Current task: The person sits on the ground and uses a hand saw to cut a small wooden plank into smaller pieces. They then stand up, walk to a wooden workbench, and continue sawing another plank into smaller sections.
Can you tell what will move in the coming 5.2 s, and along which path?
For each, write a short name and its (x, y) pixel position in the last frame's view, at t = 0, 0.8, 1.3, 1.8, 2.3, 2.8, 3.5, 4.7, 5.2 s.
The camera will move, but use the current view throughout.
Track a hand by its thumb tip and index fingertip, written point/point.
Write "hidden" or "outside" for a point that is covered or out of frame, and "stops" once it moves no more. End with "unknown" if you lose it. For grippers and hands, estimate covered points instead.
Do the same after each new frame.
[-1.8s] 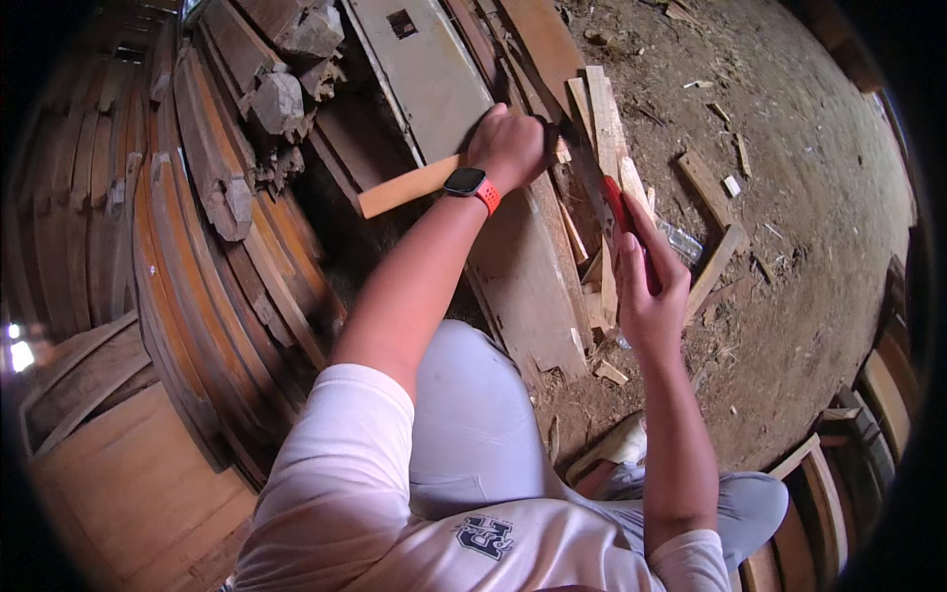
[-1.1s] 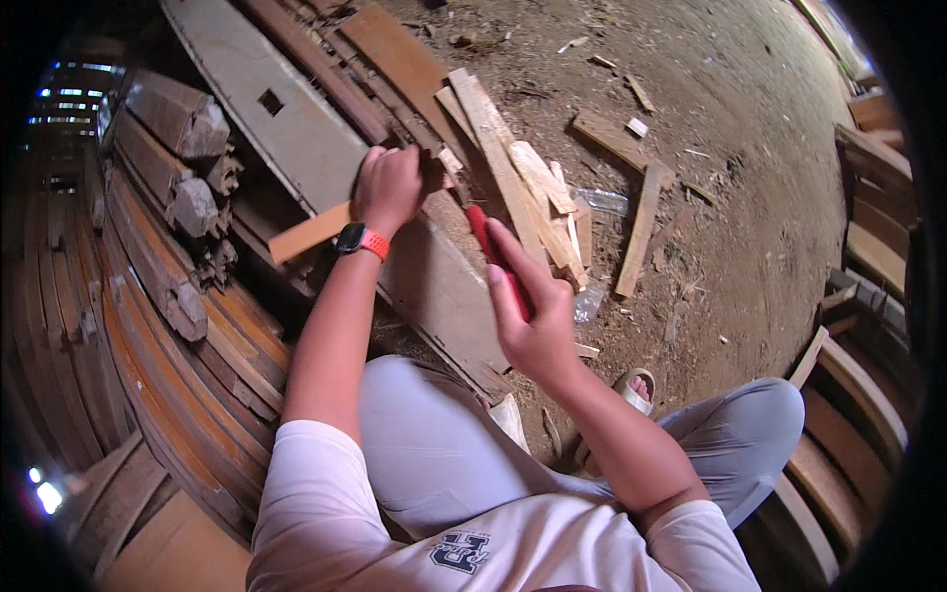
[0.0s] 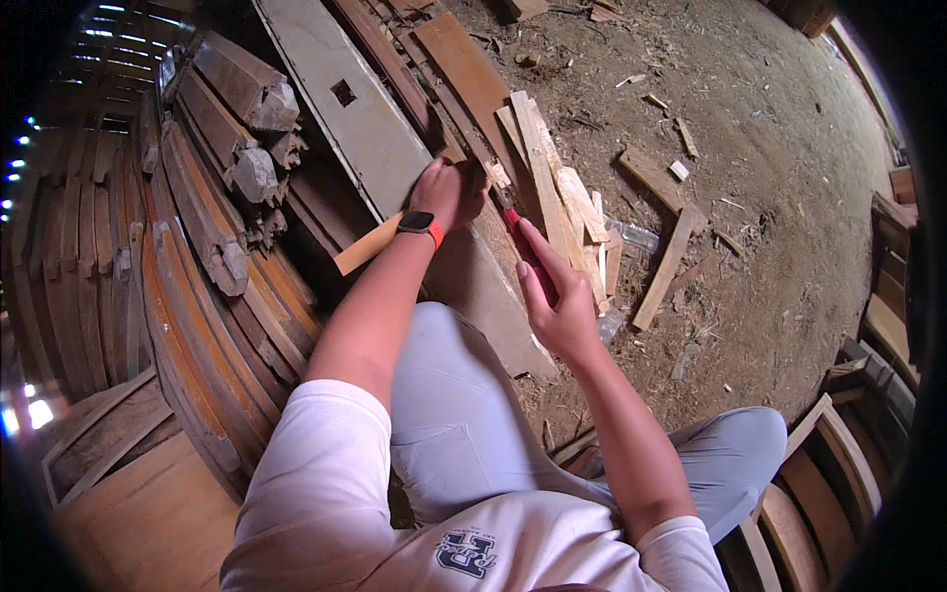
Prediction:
hand saw with red handle: (500, 200) (562, 273) (552, 253) (541, 228) (537, 222) (546, 237) (562, 273) (541, 224) (573, 279)
right hand: (523, 270)/(526, 224) (597, 341)/(596, 297) (591, 322)/(587, 278) (579, 292)/(573, 250) (573, 285)/(569, 245) (584, 305)/(580, 265) (603, 344)/(595, 303) (578, 286)/(573, 250) (617, 359)/(612, 316)

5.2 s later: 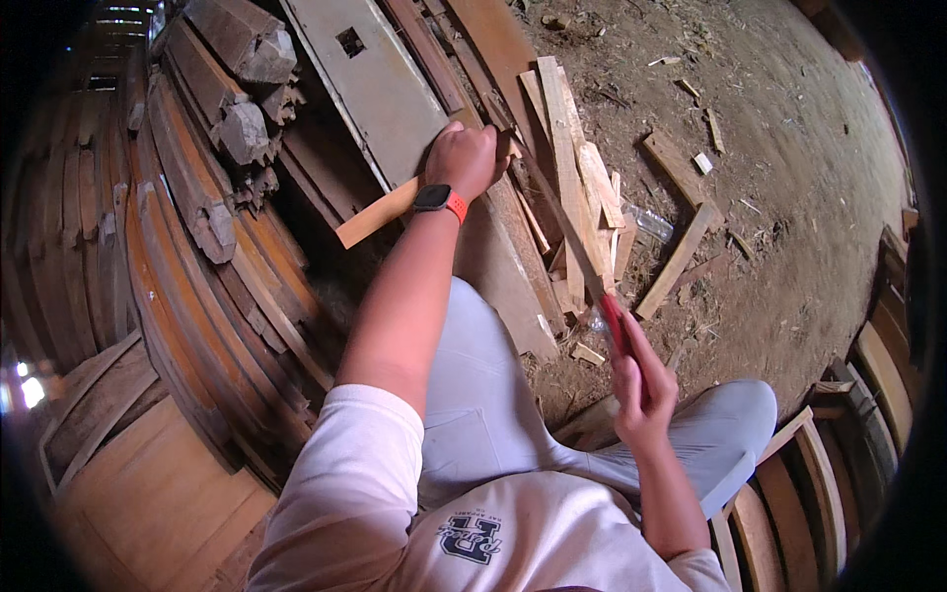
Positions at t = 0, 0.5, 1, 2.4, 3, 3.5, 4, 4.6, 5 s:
hand saw with red handle: (589, 269) (579, 229) (606, 266) (534, 139) (576, 186) (713, 319) (743, 288) (721, 288) (725, 284)
small thin wooden plank: (404, 197) (394, 201) (395, 195) (401, 195) (416, 215) (512, 251) (491, 245) (509, 227) (502, 235)
left hand: (495, 150)/(483, 149) (496, 150)/(477, 147) (500, 158)/(477, 153) (503, 147)/(486, 143) (533, 162)/(518, 148) (657, 232)/(637, 206) (624, 217)/(599, 187) (636, 222)/(622, 195) (603, 214)/(612, 194)
right hand: (624, 359)/(625, 314) (619, 304)/(618, 262) (644, 343)/(642, 295) (564, 193)/(562, 160) (603, 274)/(610, 218) (702, 419)/(731, 371) (719, 430)/(749, 377) (717, 407)/(738, 360) (722, 407)/(740, 357)

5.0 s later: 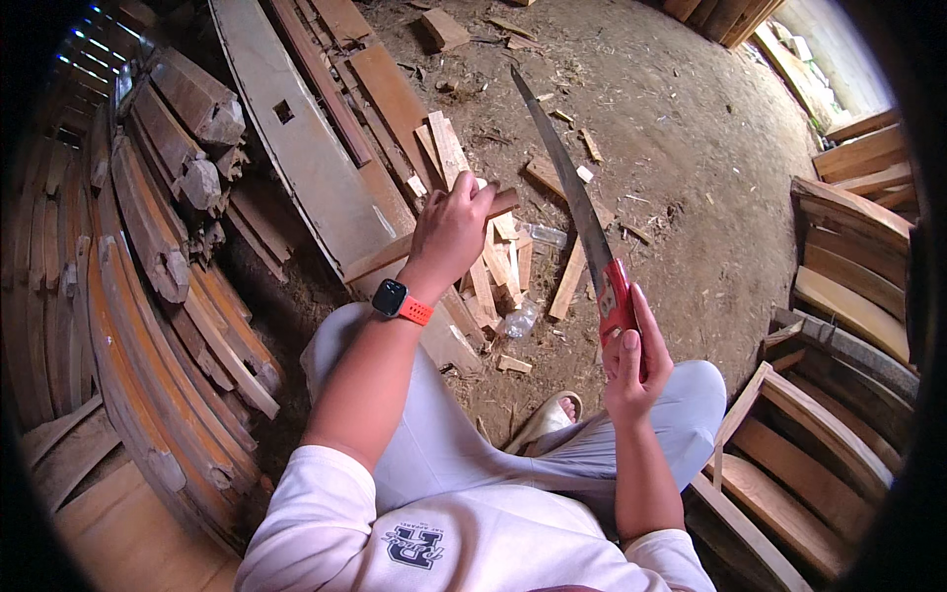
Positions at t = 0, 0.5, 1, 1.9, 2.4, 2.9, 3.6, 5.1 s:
hand saw with red handle: (589, 229) (564, 243) (572, 261) (551, 261) (529, 262) (466, 209) (420, 159) (460, 214)
small thin wooden plank: (402, 247) (410, 258) (425, 238) (358, 210) (337, 229) (342, 233) (335, 230) (329, 229)
left hand: (481, 215)/(486, 198) (433, 215)/(419, 205) (431, 250)/(431, 223) (406, 195)/(383, 175) (393, 185)/(387, 177) (408, 192)/(400, 176) (392, 177)/(390, 171) (395, 186)/(389, 182)
right hand: (628, 332)/(633, 290) (599, 329)/(607, 289) (595, 341)/(605, 299) (588, 345)/(595, 304) (574, 348)/(578, 304) (506, 273)/(519, 227) (440, 195)/(444, 168) (492, 255)/(489, 228)

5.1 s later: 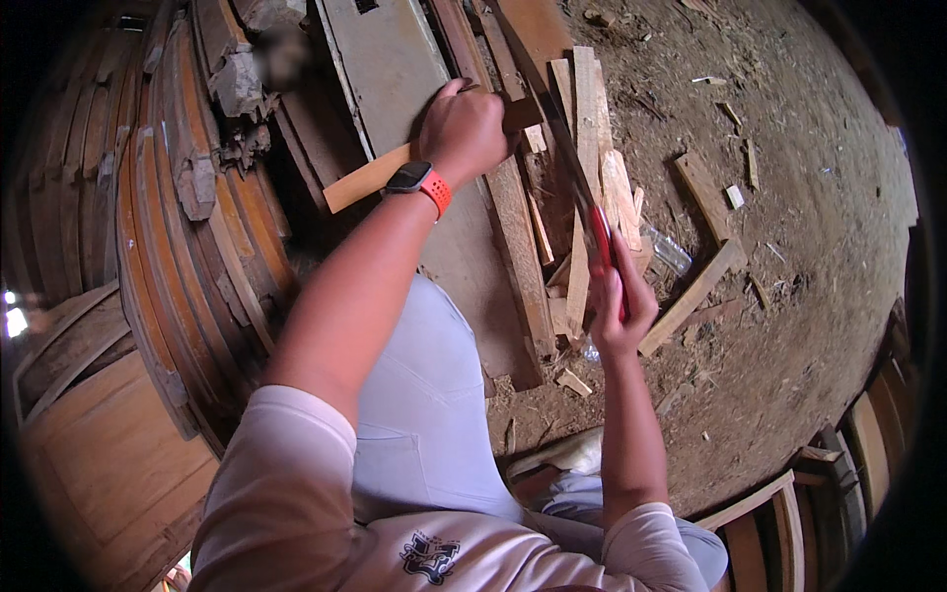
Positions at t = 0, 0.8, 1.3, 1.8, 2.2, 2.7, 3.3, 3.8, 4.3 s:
hand saw with red handle: (584, 200) (575, 158) (674, 264) (753, 324) (806, 346) (805, 344) (762, 371) (791, 351) (789, 378)
small thin wooden plank: (402, 161) (403, 158) (532, 84) (736, 226) (755, 217) (743, 207) (731, 257) (749, 243) (595, 209)
left hand: (505, 126)/(497, 118) (509, 131)/(491, 121) (547, 95)/(527, 83) (731, 288)/(727, 243) (718, 277)/(713, 256) (711, 229)/(690, 221) (724, 298)/(719, 282) (718, 299)/(706, 289) (651, 185)/(638, 193)
right hand: (607, 271)/(616, 233) (592, 227)/(599, 187) (706, 396)/(726, 325) (700, 461)/(740, 452) (729, 455)/(779, 449) (744, 451)/(789, 442) (720, 478)/(754, 468) (741, 461)/(780, 444) (757, 477)/(792, 470)

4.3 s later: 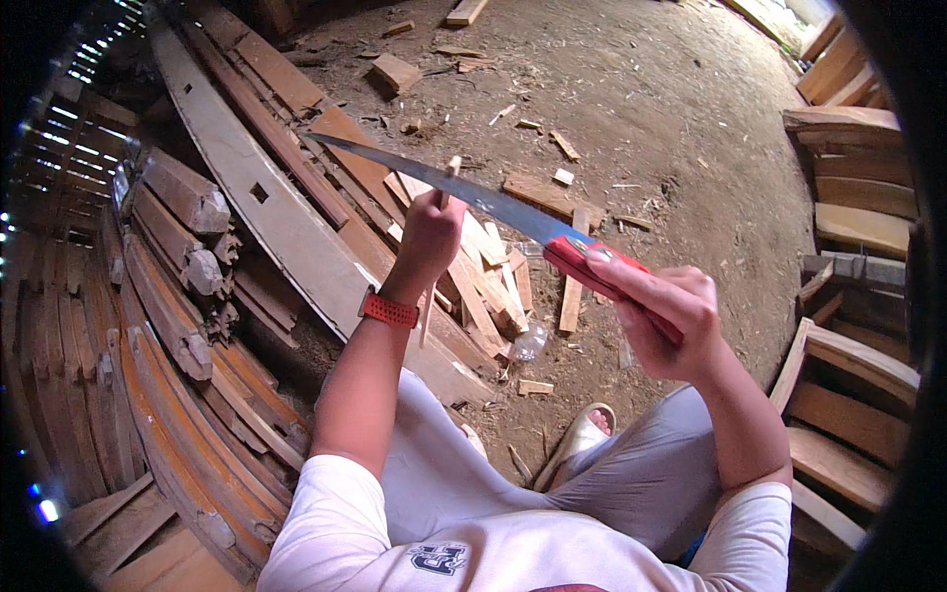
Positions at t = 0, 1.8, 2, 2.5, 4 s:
hand saw with red handle: (525, 221) (518, 225) (541, 236) (496, 252) (560, 255)
small thin wooden plank: (436, 249) (501, 235) (414, 277) (494, 219) (405, 208)
left hand: (460, 212)/(456, 222) (501, 255)/(495, 250) (435, 196)/(422, 224) (496, 249)/(497, 243) (418, 211)/(413, 233)
right hand: (624, 300)/(597, 257) (615, 306)/(583, 261) (641, 313)/(616, 270) (594, 335)/(560, 293) (647, 313)/(626, 266)

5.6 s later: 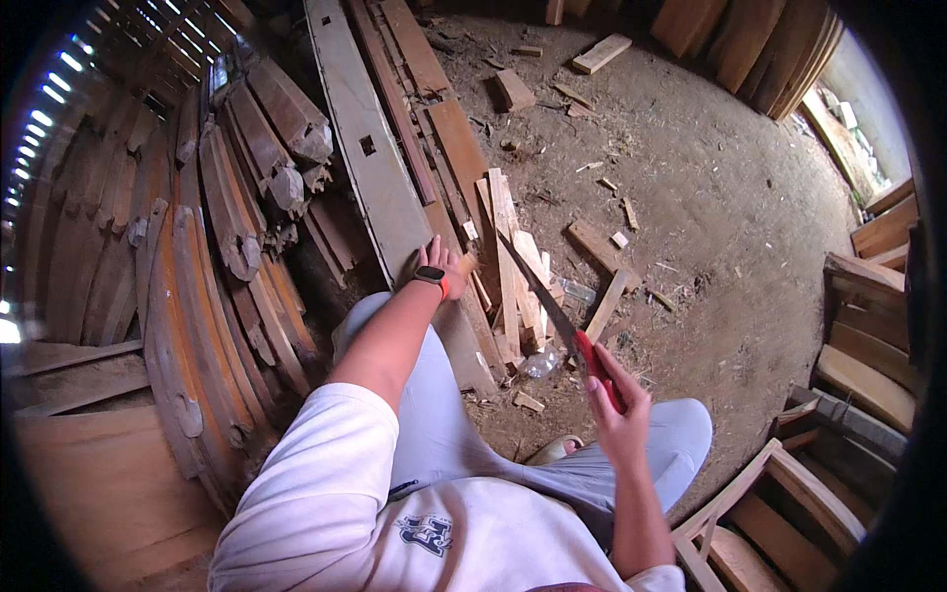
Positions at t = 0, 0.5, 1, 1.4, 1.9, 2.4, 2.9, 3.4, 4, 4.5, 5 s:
hand saw with red handle: (565, 326) (546, 343) (514, 338) (492, 306) (488, 310) (488, 305) (500, 299) (502, 304) (500, 312) (507, 335) (500, 326)
small thin wooden plank: (463, 266) (479, 277) (487, 283) (487, 288) (495, 301) (478, 291) (477, 293) (481, 293) (485, 291) stops
left hand: (466, 284)/(447, 254) (474, 304)/(466, 278) (484, 303)/(474, 292) (476, 307)/(473, 294) (483, 310)/(481, 297) (472, 295)/(465, 286) (474, 292)/(469, 290) (476, 295)/(474, 289) (478, 294)/(474, 297) (480, 294)/(480, 294) (485, 296)/(483, 289)
right hand: (589, 382)/(601, 348) (563, 412)/(576, 376) (535, 397)/(540, 365) (509, 357)/(512, 328) (500, 356)/(504, 327) (500, 354)/(505, 321) (509, 348)/(515, 317) (521, 351)/(522, 320) (521, 354)/(518, 322) (526, 385)/(527, 349) (518, 373)/(518, 338)

